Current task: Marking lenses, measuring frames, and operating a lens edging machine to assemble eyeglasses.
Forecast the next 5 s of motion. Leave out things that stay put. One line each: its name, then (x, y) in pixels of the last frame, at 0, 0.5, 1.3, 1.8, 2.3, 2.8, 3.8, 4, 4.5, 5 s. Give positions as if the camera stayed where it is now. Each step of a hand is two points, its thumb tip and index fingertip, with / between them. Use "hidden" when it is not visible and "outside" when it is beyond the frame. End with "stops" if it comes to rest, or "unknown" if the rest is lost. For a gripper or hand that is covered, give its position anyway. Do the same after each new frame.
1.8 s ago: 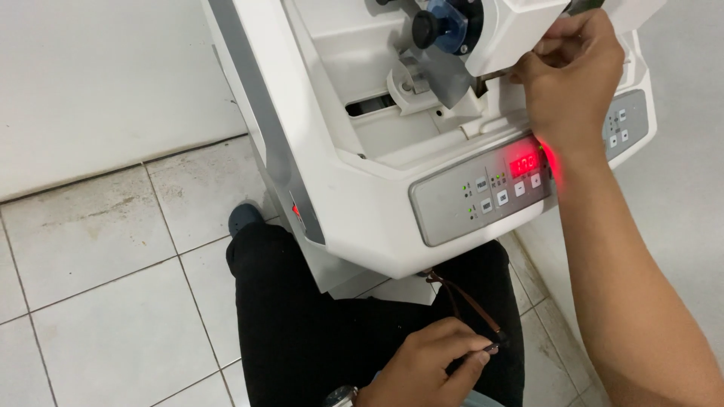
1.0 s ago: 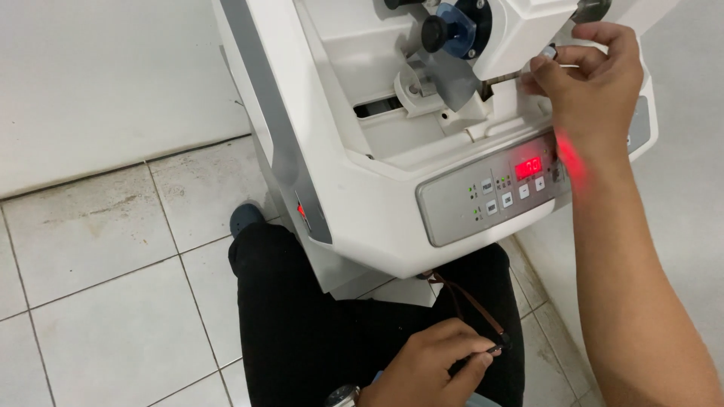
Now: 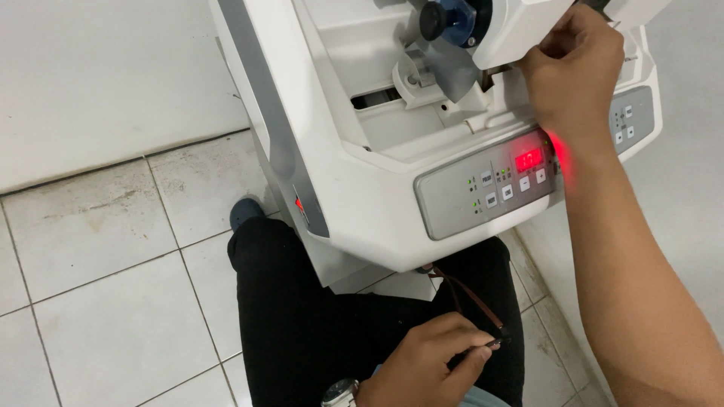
clear lens with white block: (549, 40) (540, 48) (539, 49) (538, 50) (548, 46) (552, 42) (556, 28) stops
right hand: (529, 50)/(538, 44) (527, 57)/(526, 52) (528, 54)/(534, 44) (529, 59)/(522, 54) (542, 54)/(530, 44) (527, 57)/(555, 32) (536, 47)/(549, 28) (533, 50)/(559, 30) (534, 48)/(560, 28) (529, 48)/(555, 37)

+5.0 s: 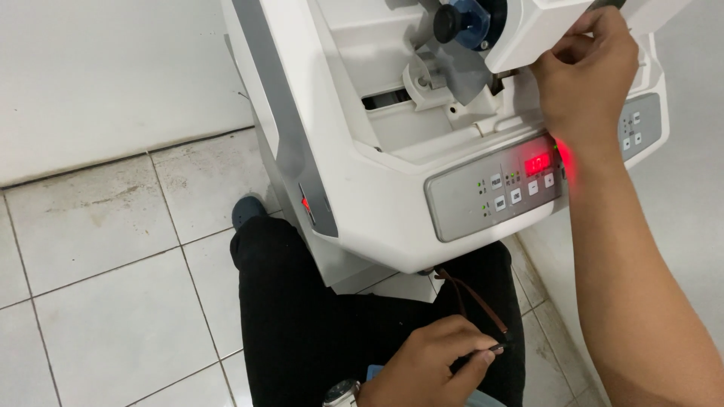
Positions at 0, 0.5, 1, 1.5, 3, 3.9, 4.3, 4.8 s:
dark eyeglass frame with brown temples: (488, 327) (485, 326) (486, 324) (482, 322) (588, 177) (565, 203) (562, 210) (569, 214)
clear lens with white block: (568, 36) (562, 42) (557, 49) (552, 54) (579, 146) (544, 178) (542, 180) (548, 178)
left hand: (491, 354)/(502, 345) (489, 351)/(500, 346) (490, 351)/(500, 344) (487, 347)/(497, 343) (558, 153)/(560, 123) (539, 183)/(557, 154) (530, 184)/(552, 155) (537, 178)/(550, 153)
right hand: (539, 52)/(565, 41) (537, 54)/(543, 46) (540, 57)/(531, 54) (546, 57)/(546, 70) (597, 158)/(586, 103) (562, 165)/(533, 154) (563, 164)/(530, 160) (567, 162)/(541, 164)

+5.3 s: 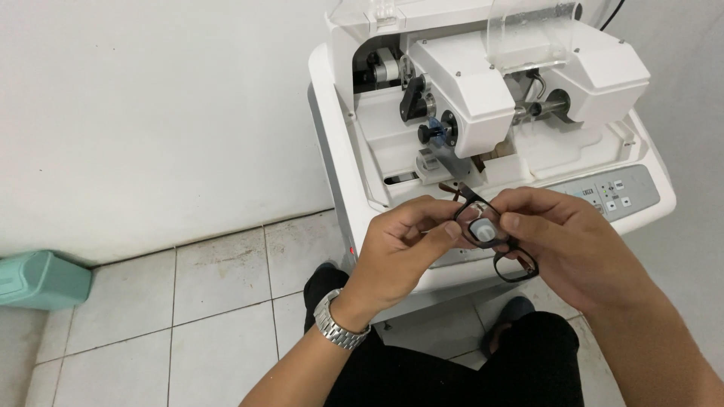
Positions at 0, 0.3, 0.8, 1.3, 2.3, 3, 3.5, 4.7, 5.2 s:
dark eyeglass frame with brown temples: (499, 241) (501, 243) (500, 245) (500, 247) (510, 247) (501, 255) (493, 293) (478, 368) (477, 368)
clear lens with white block: (481, 227) (484, 230) (485, 230) (478, 233) (489, 237) (524, 285) (582, 253) hidden hidden
left hand: (457, 227)/(468, 212) (458, 231)/(469, 215) (461, 232)/(473, 215) (453, 232)/(464, 214) (462, 240)/(474, 221) (493, 274)/(501, 257) (481, 308)/(491, 300) (478, 374)/(489, 370) (478, 375)/(488, 369)
right hand: (504, 218)/(491, 215) (506, 221)/(495, 215) (507, 220)/(494, 216) (501, 222)/(491, 217) (511, 227)/(501, 230) (518, 300)/(543, 266) (580, 263)/(594, 227) (518, 145)/(524, 138) (519, 147)/(522, 149)

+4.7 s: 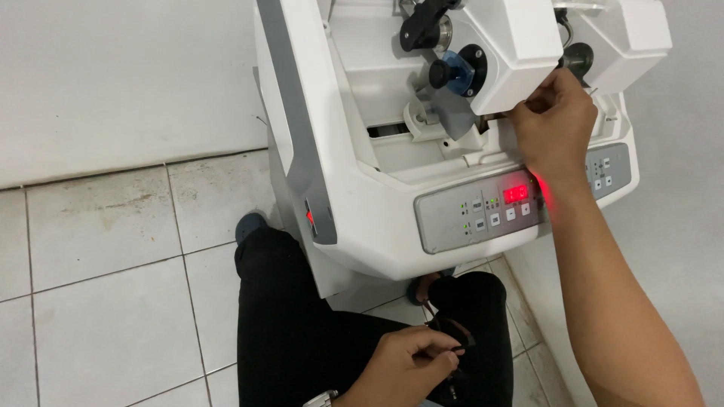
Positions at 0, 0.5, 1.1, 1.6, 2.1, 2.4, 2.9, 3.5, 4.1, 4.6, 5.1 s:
clear lens with white block: hidden hidden (532, 105) (535, 106) (542, 95) (542, 95) (538, 98) (539, 97) (550, 89) (546, 94) (541, 98)
right hand: (517, 104)/(528, 97) (518, 107)/(522, 110) (521, 104)/(516, 113) (528, 111)/(521, 92) (518, 105)/(541, 88) (518, 103)/(534, 89) (528, 107)/(529, 88) (521, 105)/(534, 91) (520, 108)/(543, 87) (516, 112)/(523, 93) (518, 107)/(516, 100)

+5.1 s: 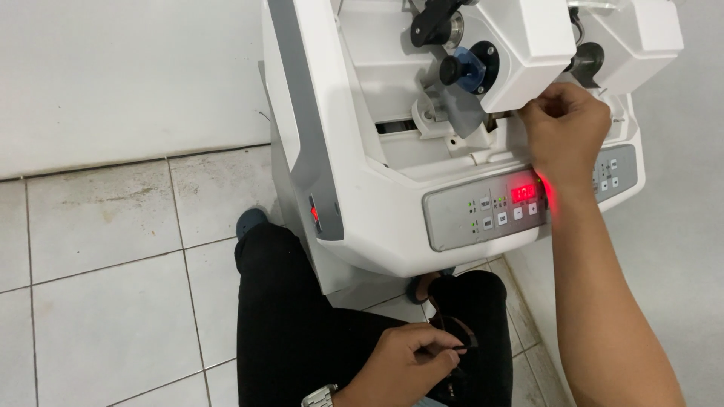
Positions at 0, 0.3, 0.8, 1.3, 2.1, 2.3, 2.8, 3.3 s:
dark eyeglass frame with brown temples: (457, 346) (456, 346) (457, 346) (456, 346) (456, 346) (456, 345) (454, 344) (500, 364)
clear lens with white block: (550, 96) (547, 99) (553, 89) (554, 89) (558, 86) (555, 87) (589, 87) (626, 88)
left hand: (457, 355)/(468, 348) (457, 353)/(467, 349) (457, 352)/(467, 348) (457, 353)/(466, 348) (456, 352)/(466, 348) (457, 354)/(467, 349) (456, 351)/(464, 347) (497, 348)/(499, 352)
right hand: (526, 105)/(524, 99) (541, 104)/(535, 95) (537, 102)/(548, 80) (531, 103)/(548, 89) (532, 105)/(551, 87) (531, 105)/(543, 91) (525, 102)/(523, 103) (629, 86)/(641, 69)

